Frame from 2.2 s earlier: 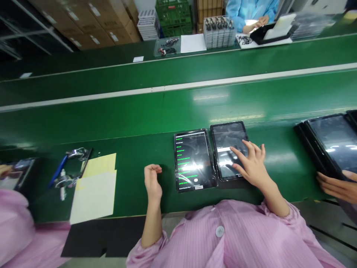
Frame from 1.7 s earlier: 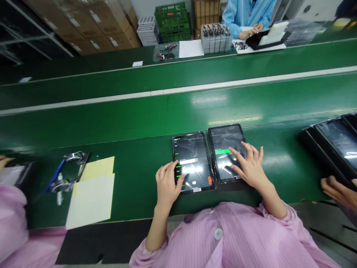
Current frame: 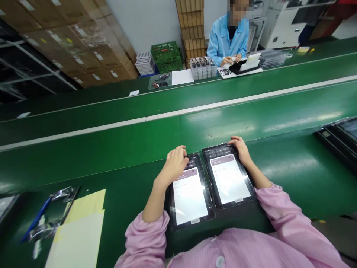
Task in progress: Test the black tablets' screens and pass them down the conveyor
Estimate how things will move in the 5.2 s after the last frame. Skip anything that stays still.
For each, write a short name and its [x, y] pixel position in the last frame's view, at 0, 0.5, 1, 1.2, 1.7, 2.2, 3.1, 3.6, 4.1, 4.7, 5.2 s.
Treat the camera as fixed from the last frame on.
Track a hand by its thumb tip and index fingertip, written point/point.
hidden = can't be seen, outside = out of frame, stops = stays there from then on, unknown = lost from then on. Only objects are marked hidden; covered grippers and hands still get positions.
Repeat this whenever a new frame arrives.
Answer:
left hand: [188, 155]/[189, 157] [200, 146]/[199, 157] [203, 151]/[204, 147] [199, 152]/[201, 147] [192, 157]/[193, 151] [192, 175]/[195, 155] [198, 180]/[199, 154] [200, 173]/[198, 152] [201, 179]/[202, 163] stops
right hand: [236, 141]/[228, 144] [224, 133]/[225, 145] [226, 130]/[225, 144] [224, 133]/[224, 145] [221, 147]/[224, 147] [230, 167]/[222, 146] [237, 166]/[240, 148] [243, 162]/[243, 149] [240, 162]/[238, 154] [240, 162]/[239, 157] [241, 162]/[237, 152]

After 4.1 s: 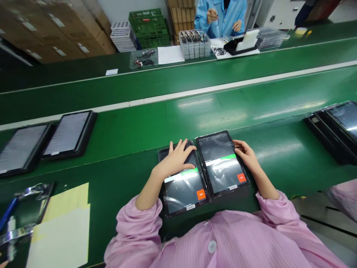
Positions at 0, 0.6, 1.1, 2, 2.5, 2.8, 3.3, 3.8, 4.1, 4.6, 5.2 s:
left hand: [195, 167]/[195, 151] [194, 167]/[196, 154] [194, 167]/[196, 152] [189, 144]/[190, 146] [201, 152]/[196, 151] [201, 155]/[199, 142] [189, 159]/[187, 150] [165, 214]/[149, 179] [162, 211]/[152, 189] [162, 215]/[159, 188] [163, 199]/[154, 174]
right hand: [234, 149]/[232, 141] [234, 149]/[233, 144] [234, 149]/[231, 139] [219, 126]/[214, 135] unknown

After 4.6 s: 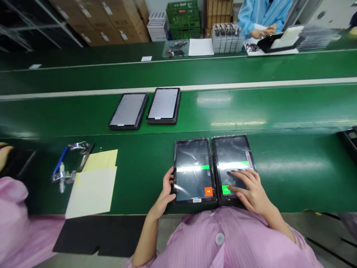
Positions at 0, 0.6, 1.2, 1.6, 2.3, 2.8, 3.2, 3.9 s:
black tablet: [194, 170] [194, 170] [194, 170] [194, 170] [194, 170] [179, 172] [230, 161] [289, 157]
black tablet: [234, 166] [234, 166] [234, 166] [234, 166] [237, 170] [205, 170] [239, 156] [328, 140]
left hand: [173, 191]/[171, 168] [176, 177]/[171, 154] [214, 151]/[211, 145] [213, 152]/[213, 146] [212, 161]/[211, 141] [159, 168]/[172, 154] [197, 160]/[201, 148] [188, 135]/[197, 131]
right hand: [236, 191]/[227, 189] [251, 144]/[248, 141] [247, 146]/[246, 141] [247, 146]/[249, 139] [251, 157]/[243, 151] [223, 155]/[216, 149] [227, 179]/[217, 169] [254, 153]/[261, 144]

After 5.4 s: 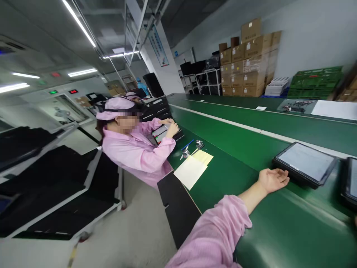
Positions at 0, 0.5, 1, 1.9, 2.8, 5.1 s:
black tablet: [305, 162] [302, 180] [292, 213] [281, 218] [277, 221] [277, 221]
left hand: [275, 174]/[277, 169] [272, 188]/[269, 190] [255, 238]/[255, 241] [259, 195]/[257, 179] [257, 198]/[254, 174] [303, 233]/[316, 226]

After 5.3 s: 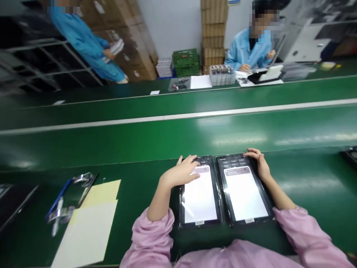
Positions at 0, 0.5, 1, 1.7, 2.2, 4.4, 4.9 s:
left hand: [200, 175]/[202, 167] [207, 163]/[204, 158] [214, 150]/[211, 160] [220, 162]/[221, 157] [208, 160]/[214, 143] unknown
right hand: [262, 153]/[244, 155] [257, 155]/[240, 155] [241, 142]/[233, 151] [240, 144]/[242, 156] [235, 158]/[234, 149] unknown

